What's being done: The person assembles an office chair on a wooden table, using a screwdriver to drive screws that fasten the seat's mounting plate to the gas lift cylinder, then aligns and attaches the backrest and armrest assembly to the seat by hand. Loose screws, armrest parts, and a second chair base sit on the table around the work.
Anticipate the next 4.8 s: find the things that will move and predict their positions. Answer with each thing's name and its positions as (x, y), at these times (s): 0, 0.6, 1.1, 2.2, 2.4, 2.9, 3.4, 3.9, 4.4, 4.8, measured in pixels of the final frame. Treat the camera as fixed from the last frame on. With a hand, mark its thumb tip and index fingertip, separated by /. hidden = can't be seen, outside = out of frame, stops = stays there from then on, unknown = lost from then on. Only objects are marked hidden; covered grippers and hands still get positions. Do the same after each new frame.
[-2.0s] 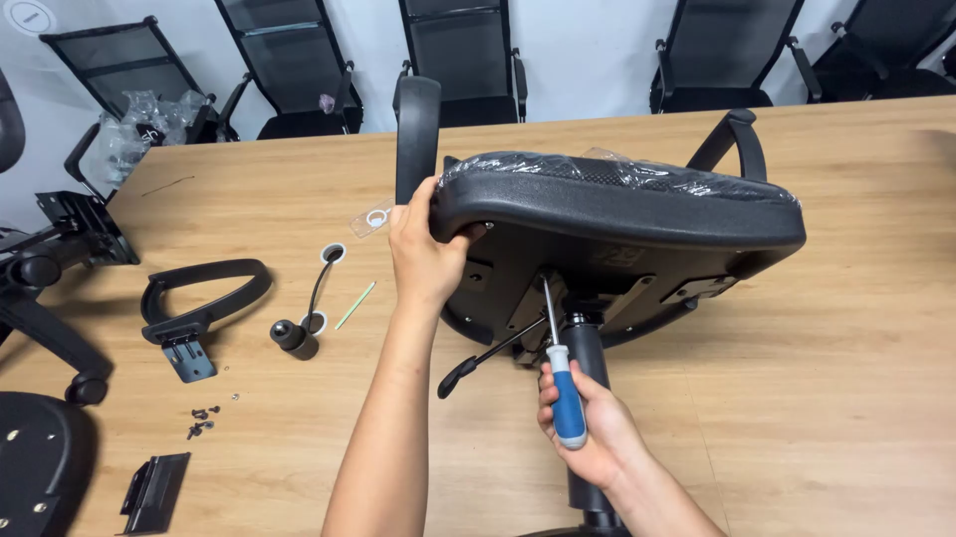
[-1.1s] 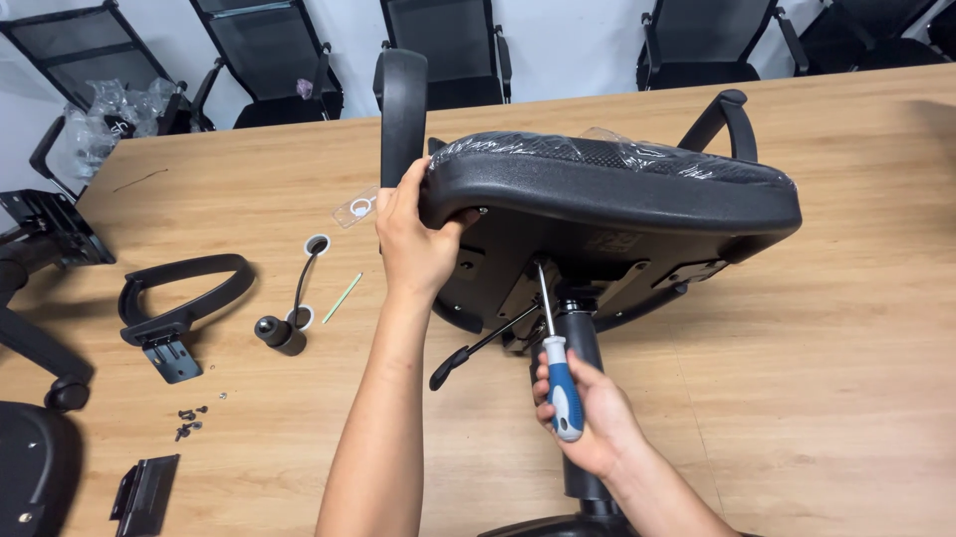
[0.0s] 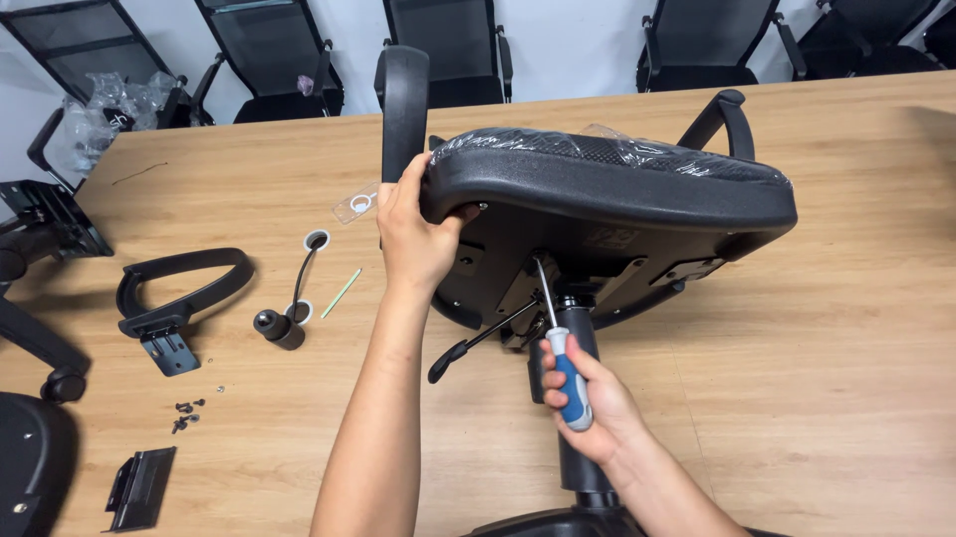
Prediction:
blue and grey screwdriver: (562, 357) (556, 353) (559, 356) (643, 333) (674, 347) (680, 349) (671, 344) (670, 345) (667, 351) (632, 374)
left hand: (474, 209)/(433, 153) (471, 207)/(431, 151) (476, 210)/(436, 152) (472, 210)/(431, 147) (472, 210)/(427, 151) (572, 251)/(558, 250) (643, 319)/(654, 323) (661, 308)/(667, 310) (621, 306)/(621, 300) (576, 327)/(535, 308)
right hand: (569, 341)/(544, 349) (567, 329)/(544, 354) (569, 328)/(547, 358) (634, 338)/(636, 339) (667, 342)/(665, 348) (669, 343)/(671, 349) (666, 332)/(651, 345) (660, 340)/(656, 353) (650, 342)/(647, 355) (618, 386)/(625, 386)

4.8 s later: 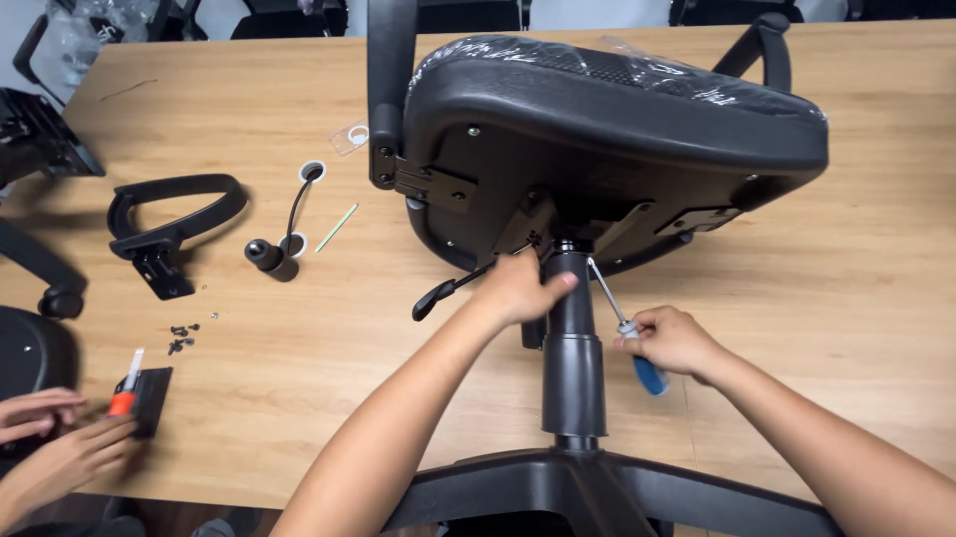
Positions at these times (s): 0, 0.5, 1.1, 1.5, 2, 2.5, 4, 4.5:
blue and grey screwdriver: (630, 334) (629, 319) (617, 372) (601, 375) (582, 378) stops
black office chair with plastic-wrapped seat: (580, 201) (581, 209) (582, 217) (566, 213) (551, 214) stops
left hand: (573, 283)/(532, 261) (585, 328)/(555, 294) (546, 307)/(548, 327) (523, 282)/(517, 305) (432, 231)/(480, 240) (450, 220)/(499, 227) (470, 224)/(500, 233) (483, 262)/(472, 250)
right hand: (614, 346)/(622, 346) (606, 337)/(617, 335) (603, 380)/(601, 360) (564, 383)/(572, 373) (579, 343)/(572, 332) (589, 289)/(584, 285) (566, 278)/(569, 276) (574, 297)/(561, 293)

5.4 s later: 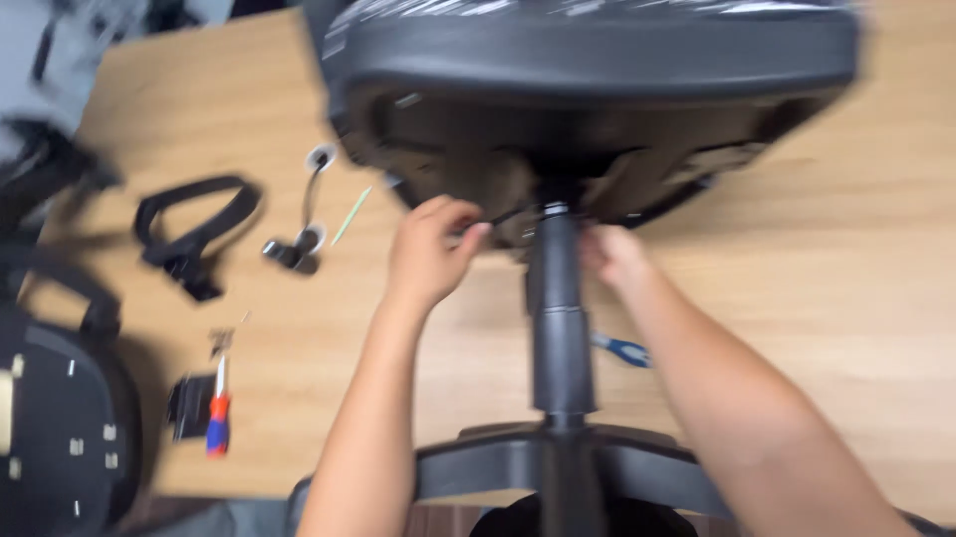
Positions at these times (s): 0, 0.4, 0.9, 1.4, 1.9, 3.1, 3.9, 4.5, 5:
black office chair with plastic-wrapped seat: (560, 158) (560, 158) (560, 158) (560, 158) (578, 129) (544, 118) (622, 109) stops
left hand: (486, 227)/(478, 218) (471, 170)/(500, 180) (468, 157)/(500, 168) (508, 159)/(528, 178) (596, 245)/(583, 228) (570, 220)/(561, 213) (481, 122)/(483, 140) (545, 174)/(564, 193) (532, 177)/(553, 195)
right hand: (582, 221)/(574, 220) (581, 193)/(566, 197) (583, 188)/(562, 193) (608, 184)/(591, 196) (599, 197)/(586, 201) (645, 182)/(628, 185) (670, 183)/(651, 192) (676, 186)/(662, 188) (667, 191)/(649, 201)

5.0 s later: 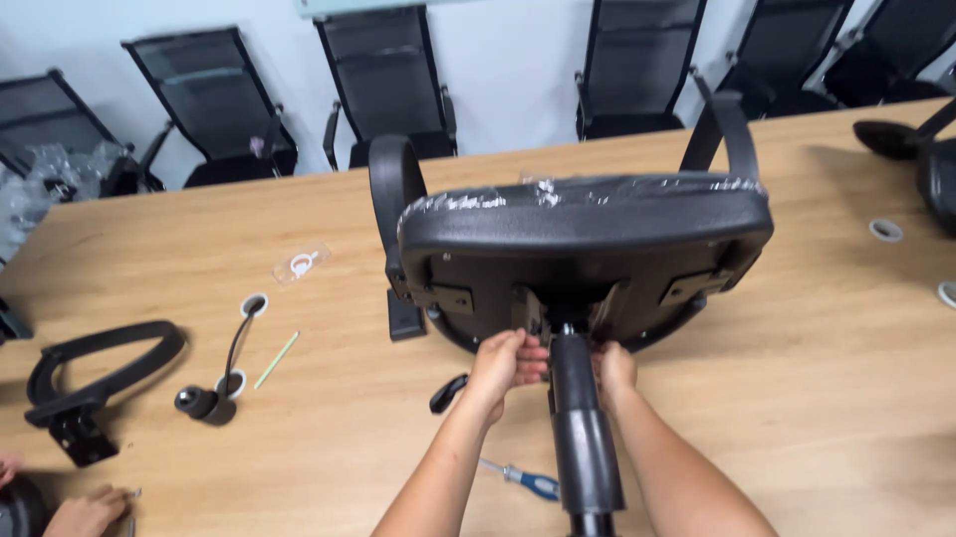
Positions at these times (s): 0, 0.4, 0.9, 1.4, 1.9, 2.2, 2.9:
left hand: (520, 331)/(537, 343) (521, 332)/(538, 347) (523, 333)/(542, 348) (524, 331)/(542, 346) (524, 325)/(541, 340) (522, 325)/(541, 339) (502, 311)/(518, 317)

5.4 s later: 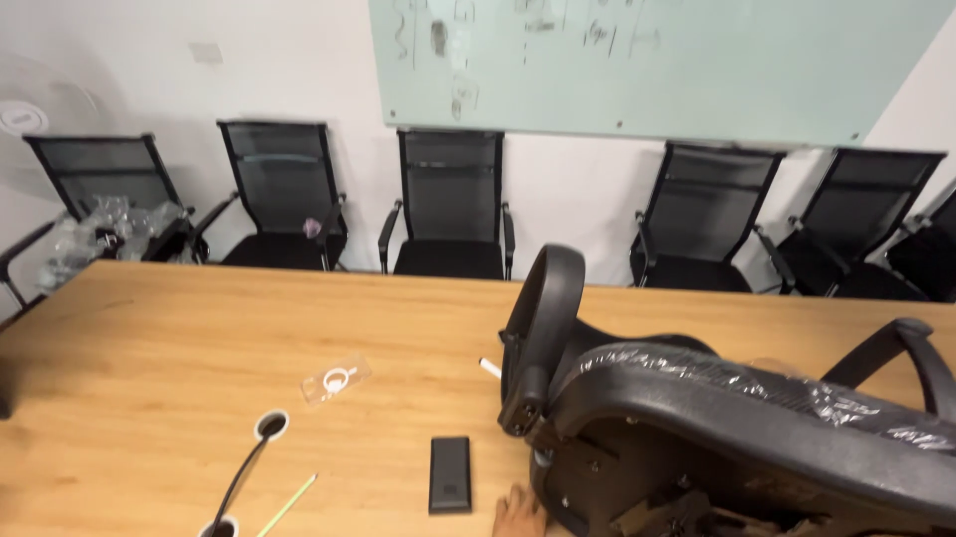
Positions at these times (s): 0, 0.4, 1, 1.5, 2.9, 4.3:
left hand: (552, 516)/(544, 493) (527, 507)/(522, 481) outside outside outside outside

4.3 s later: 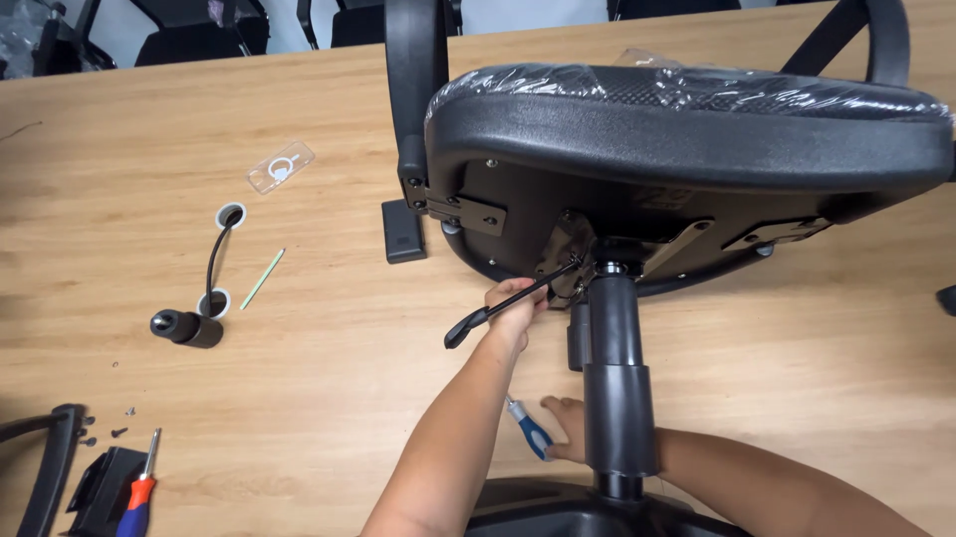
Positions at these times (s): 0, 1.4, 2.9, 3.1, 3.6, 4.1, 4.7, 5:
blue and grey screwdriver: (523, 421) (564, 396) (544, 381) (544, 380) (555, 368) stops
left hand: (543, 289)/(537, 284) (554, 277)/(548, 287) (552, 275)/(551, 273) (558, 274)/(550, 273) (554, 268)/(544, 270) stops
right hand: (549, 453)/(547, 408) (564, 417)/(546, 393) (519, 394)/(521, 388) (522, 389)/(525, 384) (534, 378)/(532, 372) (535, 376)/(532, 366) stops

